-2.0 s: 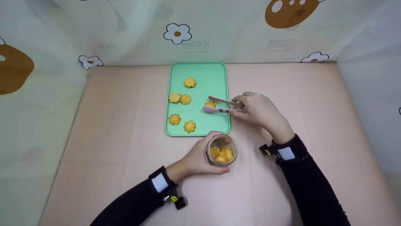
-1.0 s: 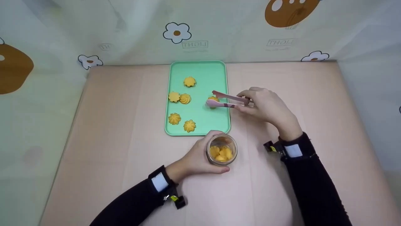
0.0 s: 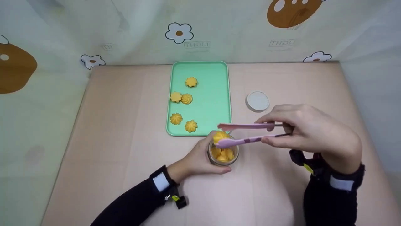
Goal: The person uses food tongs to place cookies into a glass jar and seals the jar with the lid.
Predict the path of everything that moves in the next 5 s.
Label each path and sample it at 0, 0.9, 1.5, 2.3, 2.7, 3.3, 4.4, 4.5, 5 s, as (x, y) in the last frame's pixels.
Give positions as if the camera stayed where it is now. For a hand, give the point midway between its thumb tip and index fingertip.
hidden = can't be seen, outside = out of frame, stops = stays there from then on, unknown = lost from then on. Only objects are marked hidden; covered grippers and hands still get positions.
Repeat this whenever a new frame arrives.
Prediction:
pink food tongs: (251, 133) (249, 144) (253, 143) (224, 101) (204, 118) (205, 119) (222, 108) stops
yellow flower-shaped cookie: (221, 137) (221, 149) (225, 152) hidden hidden hidden hidden hidden hidden
yellow flower-shaped cookie: (191, 126) (191, 126) (191, 126) (191, 126) (191, 126) (193, 124) (206, 109) stops
right hand: (259, 136) (253, 148) (258, 147) (228, 106) (207, 119) (208, 120) (225, 111) stops

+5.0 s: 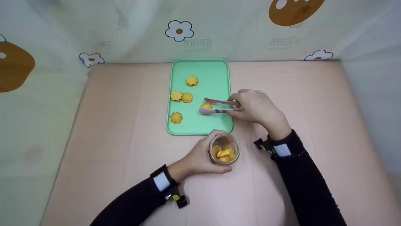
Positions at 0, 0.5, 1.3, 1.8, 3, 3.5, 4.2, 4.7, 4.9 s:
pink food tongs: (221, 107) (223, 106) (231, 100) (239, 97) (255, 138) (255, 139) (253, 135) (248, 113) (244, 103)
yellow flower-shaped cookie: (206, 107) (208, 106) (214, 100) (214, 97) (225, 142) stops
right hand: (226, 110) (229, 109) (236, 103) (246, 101) (261, 143) (259, 143) (258, 141) (255, 119) (251, 108)

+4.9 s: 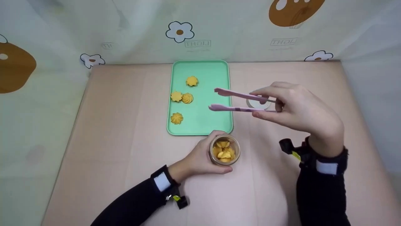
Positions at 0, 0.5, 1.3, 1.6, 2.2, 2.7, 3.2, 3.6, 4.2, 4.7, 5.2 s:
pink food tongs: (244, 103) (213, 78) (205, 80) (204, 81) (205, 84) (210, 86) (219, 85) (239, 86) (254, 120) (254, 137) (250, 143)
yellow flower-shaped cookie: (192, 81) (192, 81) (192, 81) (192, 82) (192, 83) (197, 85) (205, 85) (217, 82) (224, 125) (222, 142) (224, 146)
right hand: (251, 108) (217, 84) (208, 84) (208, 86) (209, 90) (214, 91) (226, 92) (244, 95) (264, 125) (263, 142) (261, 148)

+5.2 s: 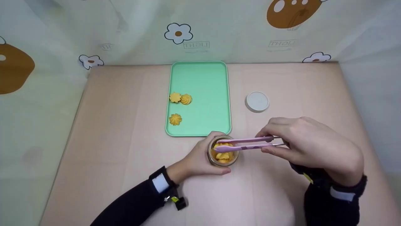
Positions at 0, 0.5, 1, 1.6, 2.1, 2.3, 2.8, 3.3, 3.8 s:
pink food tongs: (248, 144) (245, 145) (246, 146) (250, 145) (242, 122) (232, 113) (216, 101) (202, 98) (201, 98)
right hand: (258, 149) (254, 150) (253, 151) (257, 150) (248, 126) (238, 117) (220, 106) (206, 101) (204, 101)

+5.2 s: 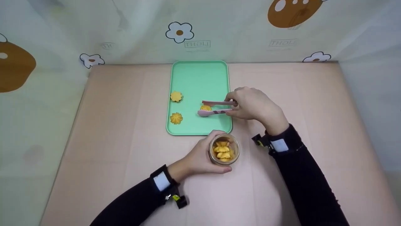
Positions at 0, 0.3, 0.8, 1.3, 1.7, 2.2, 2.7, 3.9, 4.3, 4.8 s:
pink food tongs: (219, 107) (219, 107) (223, 106) (236, 103) (254, 118) (255, 137) (251, 140) (250, 142) (242, 134) (216, 98)
yellow swirl cookie: (206, 109) (206, 109) (207, 108) (212, 105) (222, 120) (225, 140) (223, 145) (218, 143) stops
right hand: (224, 111) (225, 109) (229, 108) (243, 107) (262, 123) (264, 142) (257, 145) (257, 147) (248, 138) (222, 103)

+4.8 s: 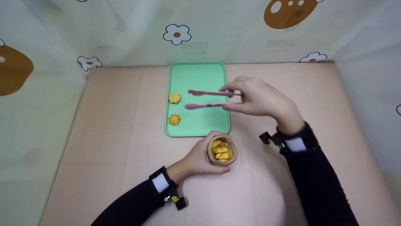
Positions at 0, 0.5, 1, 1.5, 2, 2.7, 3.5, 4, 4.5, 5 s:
pink food tongs: (214, 99) (193, 93) (191, 95) (190, 99) (191, 102) (202, 106) (226, 109) (244, 129) (242, 140) (242, 142)
yellow flower-shaped cookie: (174, 98) (174, 98) (174, 98) (176, 99) (180, 102) (191, 107) (207, 109) (222, 129) (222, 144) (221, 154)
right hand: (220, 104) (198, 97) (195, 98) (194, 103) (197, 106) (208, 110) (237, 114) (256, 134) (253, 145) (253, 146)

